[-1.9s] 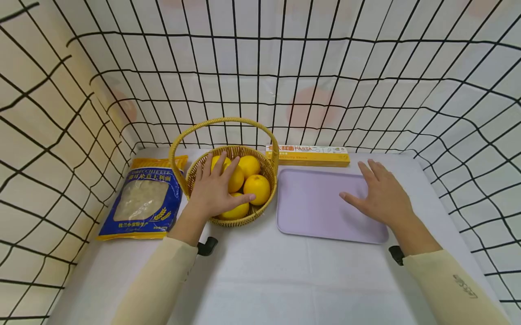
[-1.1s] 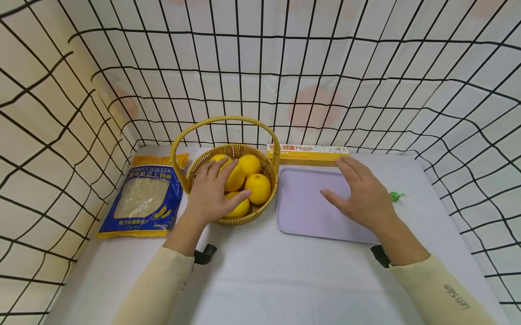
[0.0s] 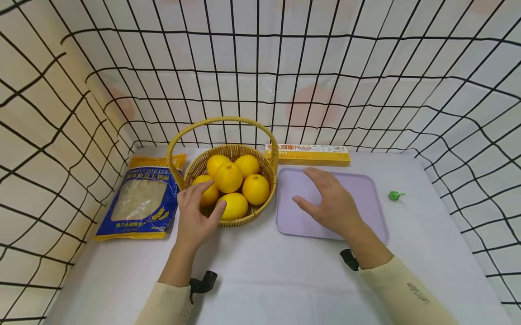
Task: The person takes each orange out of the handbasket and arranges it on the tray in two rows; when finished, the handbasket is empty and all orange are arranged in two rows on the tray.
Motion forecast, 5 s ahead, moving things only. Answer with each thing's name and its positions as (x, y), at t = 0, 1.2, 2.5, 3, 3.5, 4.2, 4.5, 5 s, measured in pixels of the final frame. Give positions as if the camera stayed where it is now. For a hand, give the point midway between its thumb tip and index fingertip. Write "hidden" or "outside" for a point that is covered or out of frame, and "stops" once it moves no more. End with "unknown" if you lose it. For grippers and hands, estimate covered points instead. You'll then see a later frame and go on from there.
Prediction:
left hand: (224, 192) (206, 192) (204, 196) unknown
right hand: (303, 185) (258, 181) (238, 174) (234, 173) (233, 174) (234, 175) (234, 175) (238, 173)

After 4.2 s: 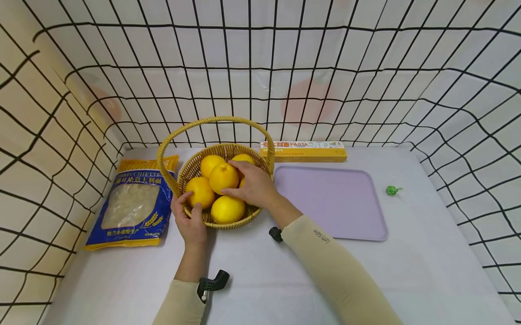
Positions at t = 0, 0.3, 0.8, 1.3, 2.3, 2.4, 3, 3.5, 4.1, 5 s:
round yellow orange: (224, 178) (224, 178) (228, 174) (236, 177) (267, 178) (270, 178) (287, 175) (292, 172) (291, 168) (286, 167)
right hand: (229, 176) (230, 176) (234, 174) (242, 177) (275, 180) (277, 180) (293, 176) (296, 172) (296, 166) (290, 165)

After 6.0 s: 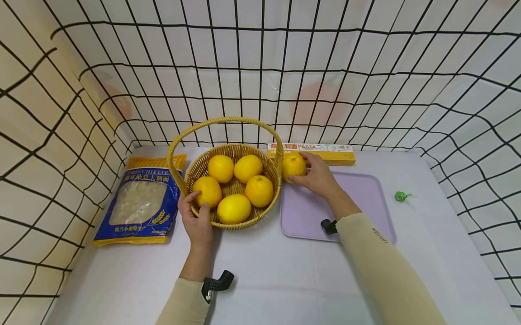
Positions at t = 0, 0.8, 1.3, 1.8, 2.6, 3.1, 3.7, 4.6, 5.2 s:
right hand: (297, 165) (304, 161) (297, 166) (277, 182) (256, 182) (253, 184) (254, 185) (255, 189) (252, 192)

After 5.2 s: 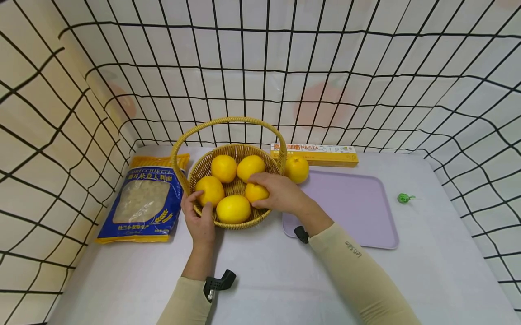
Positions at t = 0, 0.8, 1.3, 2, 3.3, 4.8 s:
round yellow orange: (258, 192) (257, 191) (256, 188) (261, 188) (291, 181) (326, 175)
right hand: (254, 192) (254, 192) (254, 189) (260, 186) (293, 183) (328, 174)

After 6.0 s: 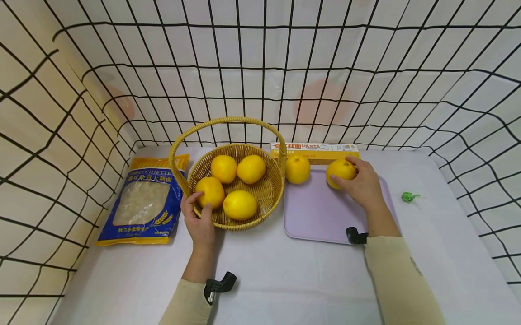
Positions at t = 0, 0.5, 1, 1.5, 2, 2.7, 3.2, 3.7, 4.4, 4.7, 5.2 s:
right hand: (342, 167) (341, 167) (341, 166) (345, 162) (335, 164) (299, 182) (274, 190) (252, 194) (241, 201) stops

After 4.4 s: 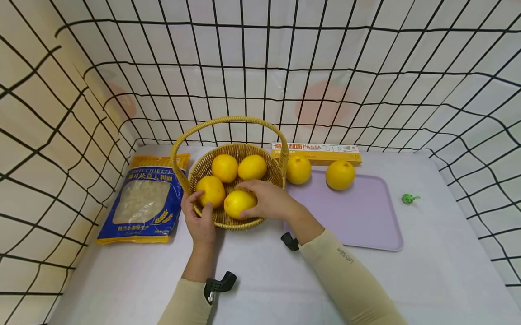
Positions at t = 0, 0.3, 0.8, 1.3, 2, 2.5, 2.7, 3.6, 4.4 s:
oval bright yellow orange: (240, 204) (239, 205) (239, 205) (240, 202) (249, 191) (264, 191) (270, 189) (303, 182) (341, 176)
right hand: (241, 201) (241, 203) (240, 203) (241, 202) (252, 191) (267, 191) (273, 189) (306, 180) (345, 171)

